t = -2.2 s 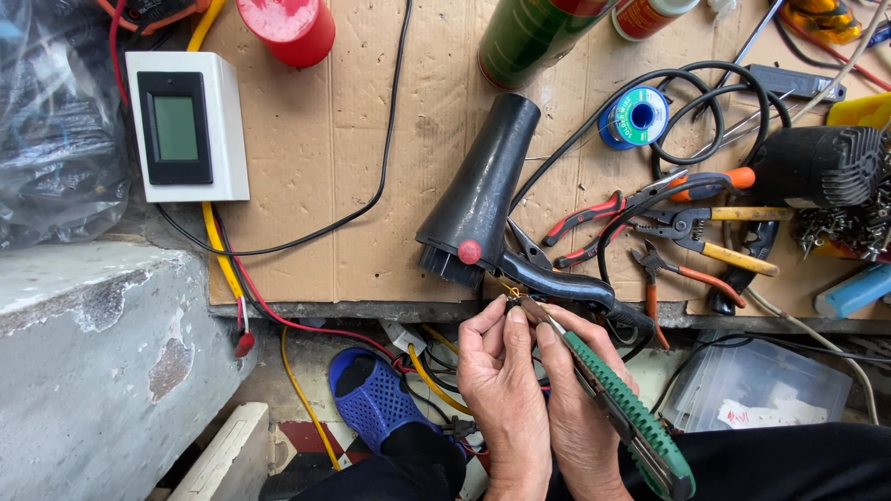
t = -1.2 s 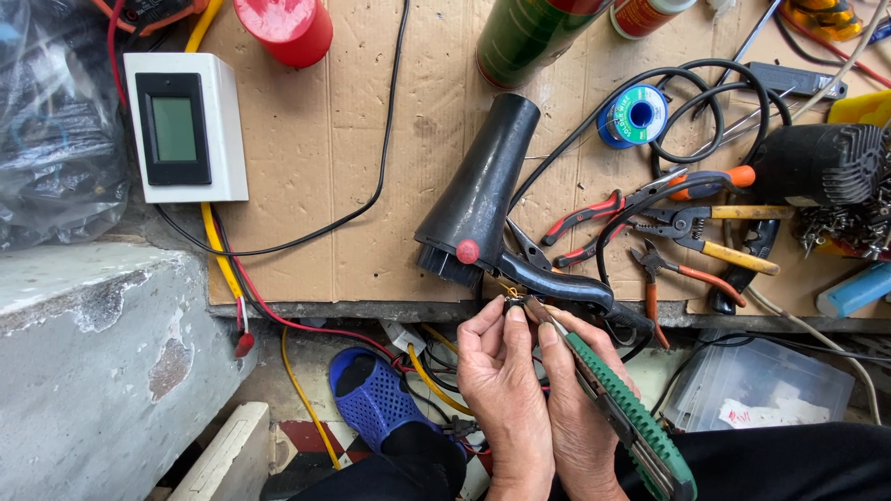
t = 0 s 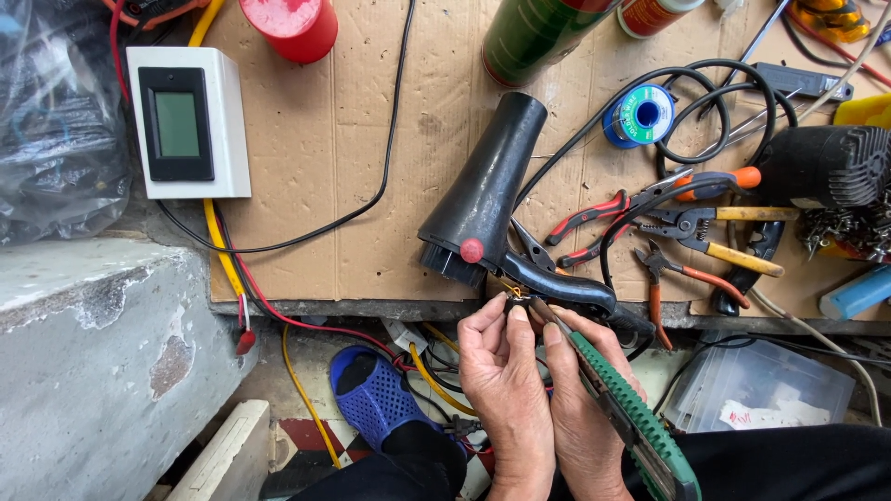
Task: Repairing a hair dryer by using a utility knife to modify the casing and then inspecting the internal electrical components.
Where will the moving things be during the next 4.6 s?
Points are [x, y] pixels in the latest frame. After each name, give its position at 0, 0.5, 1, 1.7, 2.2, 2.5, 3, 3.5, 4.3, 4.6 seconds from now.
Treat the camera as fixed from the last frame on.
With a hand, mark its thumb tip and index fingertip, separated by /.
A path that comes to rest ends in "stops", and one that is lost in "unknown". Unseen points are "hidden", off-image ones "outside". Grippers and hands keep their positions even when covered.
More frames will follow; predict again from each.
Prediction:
green utility knife: [620, 398] [619, 397] [627, 386] [630, 385] [638, 376] [640, 369] [640, 366] [638, 378] [598, 383] [597, 383]
left hand: [520, 320]/[509, 300] [522, 318]/[511, 301] [518, 318]/[507, 299] [524, 318]/[510, 299] [520, 317]/[509, 298] [516, 317]/[504, 295] [519, 316]/[507, 294] [516, 315]/[506, 292] [514, 314]/[507, 296] [506, 305]/[504, 293]
right hand: [551, 338]/[557, 318] [549, 339]/[551, 314] [553, 330]/[555, 311] [552, 331]/[553, 310] [557, 325]/[559, 304] [561, 321]/[559, 297] [561, 321]/[558, 299] [559, 326]/[559, 296] [535, 332]/[538, 303] [535, 333]/[534, 303]

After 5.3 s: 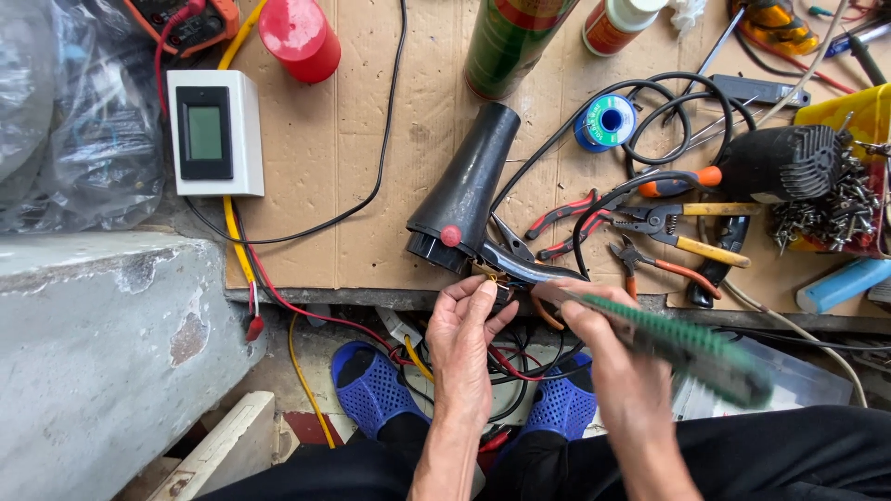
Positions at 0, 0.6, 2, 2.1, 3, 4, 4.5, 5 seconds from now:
green utility knife: [654, 337] [561, 86] stops
left hand: [485, 291]/[484, 280] [494, 286]/[482, 269] [479, 309]/[466, 280] [480, 308]/[466, 280] [465, 314]/[451, 286] [474, 315]/[451, 289] [475, 313]/[454, 285] [477, 297]/[458, 267]
right hand: [574, 312]/[549, 289] [515, 320]/[519, 276] [509, 289]/[502, 271] [503, 295]/[501, 273] [485, 301]/[499, 294] [480, 299]/[495, 291] [483, 296]/[496, 290] outside

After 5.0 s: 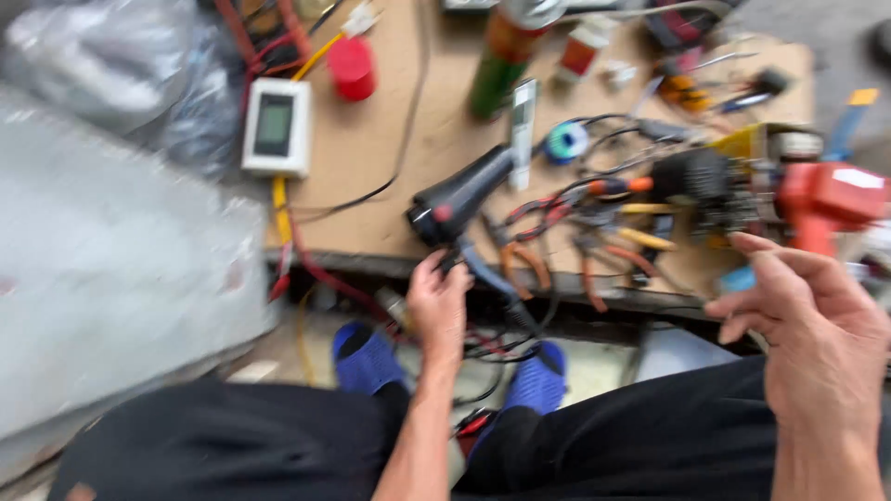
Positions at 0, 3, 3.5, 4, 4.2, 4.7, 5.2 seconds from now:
orange soldering gun: [828, 199] outside outside outside [730, 285] [582, 273] [581, 275]
right hand: [776, 264]/[764, 260] outside outside outside/[870, 295] [671, 302]/[676, 291] [543, 308]/[548, 287] [543, 311]/[551, 288]

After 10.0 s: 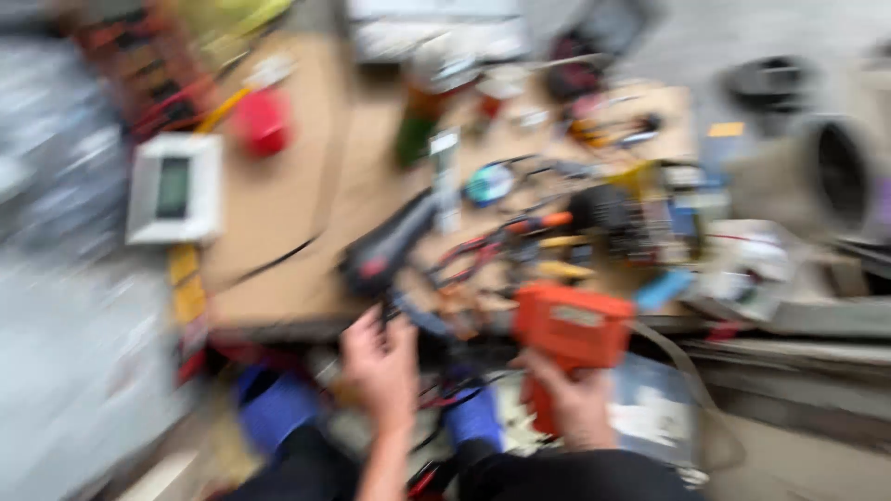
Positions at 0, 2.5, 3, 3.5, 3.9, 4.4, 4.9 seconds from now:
black hair dryer: [386, 250] [402, 262] [404, 258] stops
orange soldering gun: [571, 328] outside outside outside outside hidden hidden
left hand: [401, 325]/[375, 312] [417, 330]/[393, 321] [413, 330]/[389, 322] [412, 331]/[388, 323] [411, 331]/[389, 323] [335, 368]/[341, 350] [362, 450]/[359, 448]

